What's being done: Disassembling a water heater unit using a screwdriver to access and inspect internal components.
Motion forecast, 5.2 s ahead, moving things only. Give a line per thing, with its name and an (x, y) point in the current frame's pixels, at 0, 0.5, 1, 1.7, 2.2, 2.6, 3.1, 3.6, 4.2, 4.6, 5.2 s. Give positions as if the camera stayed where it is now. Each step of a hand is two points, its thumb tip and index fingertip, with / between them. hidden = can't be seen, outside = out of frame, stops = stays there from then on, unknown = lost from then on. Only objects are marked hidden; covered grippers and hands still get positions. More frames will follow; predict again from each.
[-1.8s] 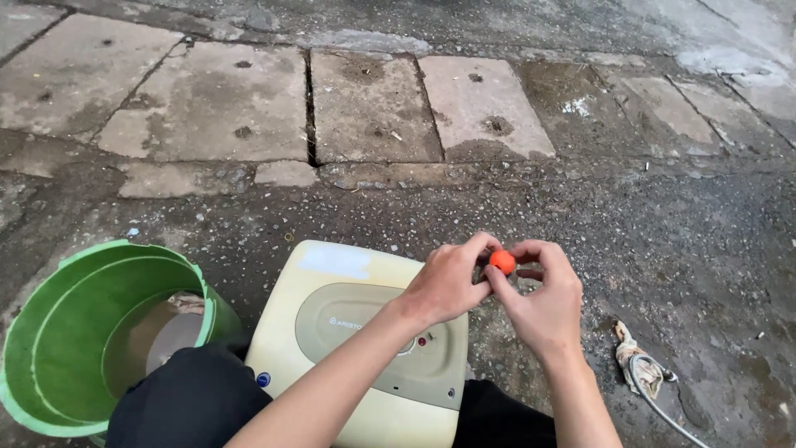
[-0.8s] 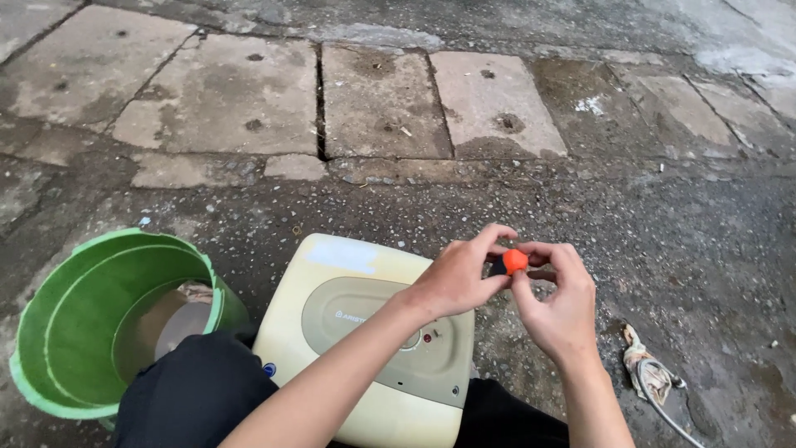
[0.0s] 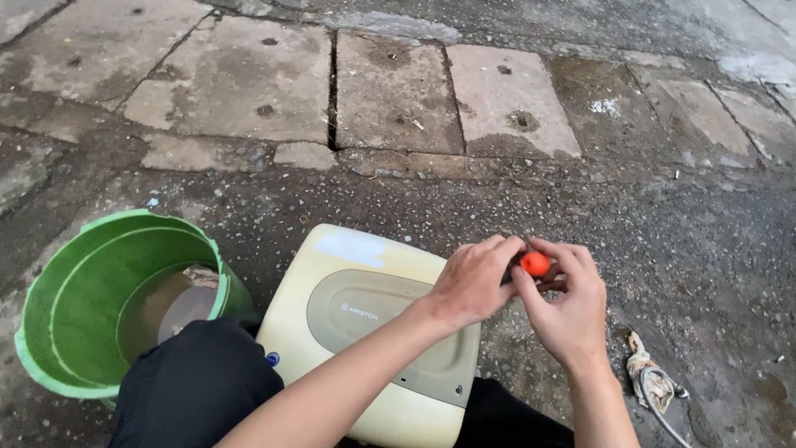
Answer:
left hand: (527, 277)/(521, 262) (516, 292)/(526, 250) (519, 299)/(533, 256) (521, 291)/(537, 264) (530, 306)/(540, 260) (534, 308)/(539, 261) (525, 301)/(531, 270) (518, 301)/(520, 270) (531, 306)/(525, 262) (542, 303)/(531, 264) (522, 289)/(525, 267)
right hand: (519, 277)/(531, 245) (525, 279)/(527, 248) (517, 281)/(535, 255) (534, 282)/(539, 255) (529, 283)/(545, 265) (533, 277)/(548, 261) (515, 277)/(538, 270) (528, 276)/(530, 253) (523, 275)/(545, 268) (530, 280)/(547, 270) (525, 282)/(528, 248)

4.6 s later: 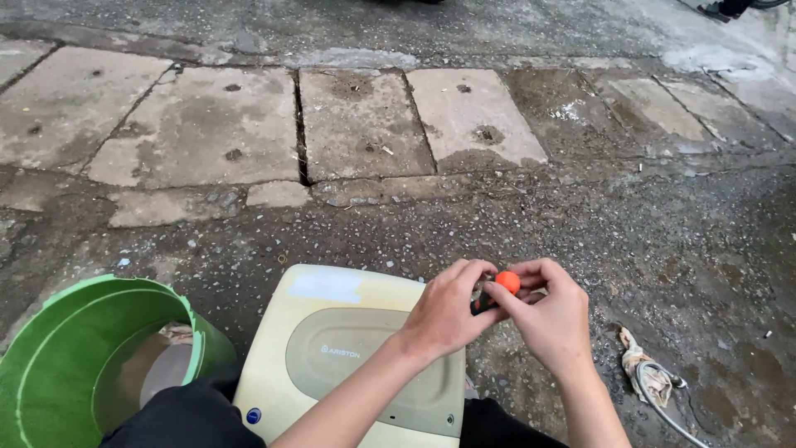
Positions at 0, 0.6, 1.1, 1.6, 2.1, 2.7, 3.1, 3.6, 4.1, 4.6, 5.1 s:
orange and dark blue screwdriver: (498, 289) (487, 279) (494, 290) (491, 292) (488, 282) (490, 287) (482, 281) (485, 289) (482, 292) (459, 280) (256, 308)
left hand: (508, 311)/(494, 274) (488, 300)/(489, 278) (487, 315)/(488, 283) (488, 316)/(480, 284) (477, 302)/(482, 275) (484, 309)/(486, 273) (469, 300)/(471, 280) (476, 316)/(462, 319) (477, 323)/(460, 325) (477, 299)/(464, 307) (299, 316)/(306, 317)
right hand: (494, 290)/(510, 278) (489, 292)/(489, 259) (485, 298)/(503, 279) (478, 294)/(504, 293) (482, 297)/(501, 257) (490, 305)/(491, 273) (475, 300)/(498, 260) (461, 290)/(488, 276) (481, 312)/(484, 277) (512, 283)/(506, 266) (433, 367)/(440, 365)

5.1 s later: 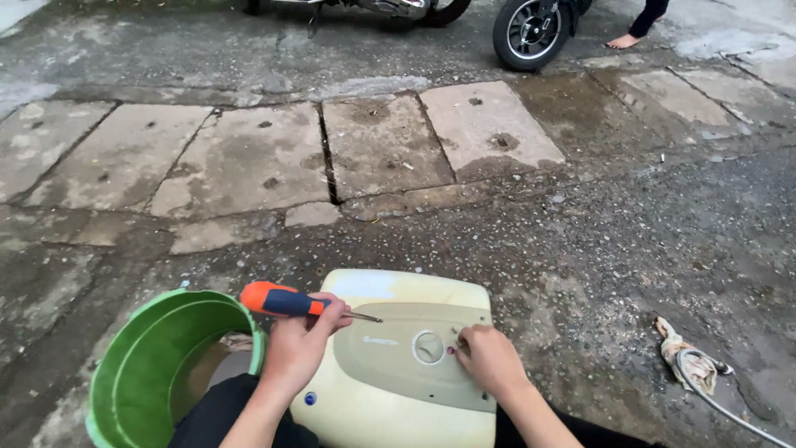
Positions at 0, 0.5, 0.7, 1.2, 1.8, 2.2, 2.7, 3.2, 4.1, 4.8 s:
orange and dark blue screwdriver: (301, 304) (271, 292) (276, 290) (273, 287) (272, 287) (286, 292) (291, 286) (299, 282) (301, 278) (330, 274)
left hand: (336, 307)/(343, 309) (306, 293)/(311, 289) (309, 292)/(315, 288) (307, 288)/(313, 288) (309, 288)/(312, 291) (319, 297)/(323, 297) (321, 293)/(324, 293) (327, 289)/(328, 291) (329, 284)/(328, 285) (353, 280)/(351, 284)
right hand: (462, 353)/(469, 352) (486, 373)/(484, 364) (491, 395)/(492, 389) (492, 391)/(495, 389) (490, 393)/(495, 398) (485, 392)/(493, 395) (487, 395)/(490, 393) (456, 333)/(457, 317) (489, 318)/(485, 309) (499, 316)/(502, 317)

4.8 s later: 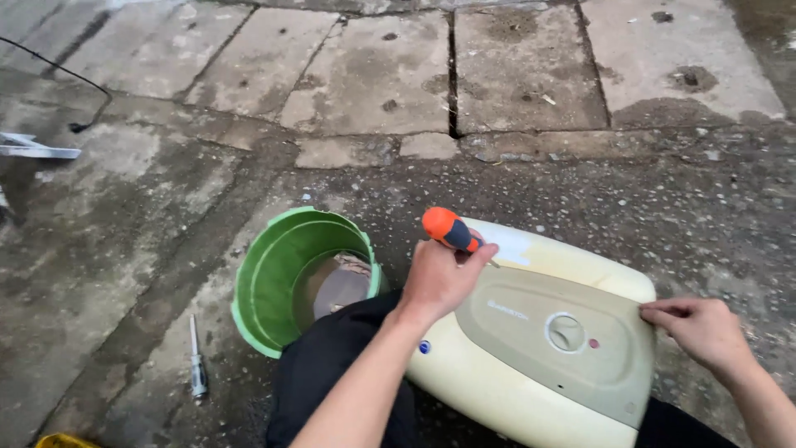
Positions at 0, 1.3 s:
orange and dark blue screwdriver: (460, 236) (441, 238)

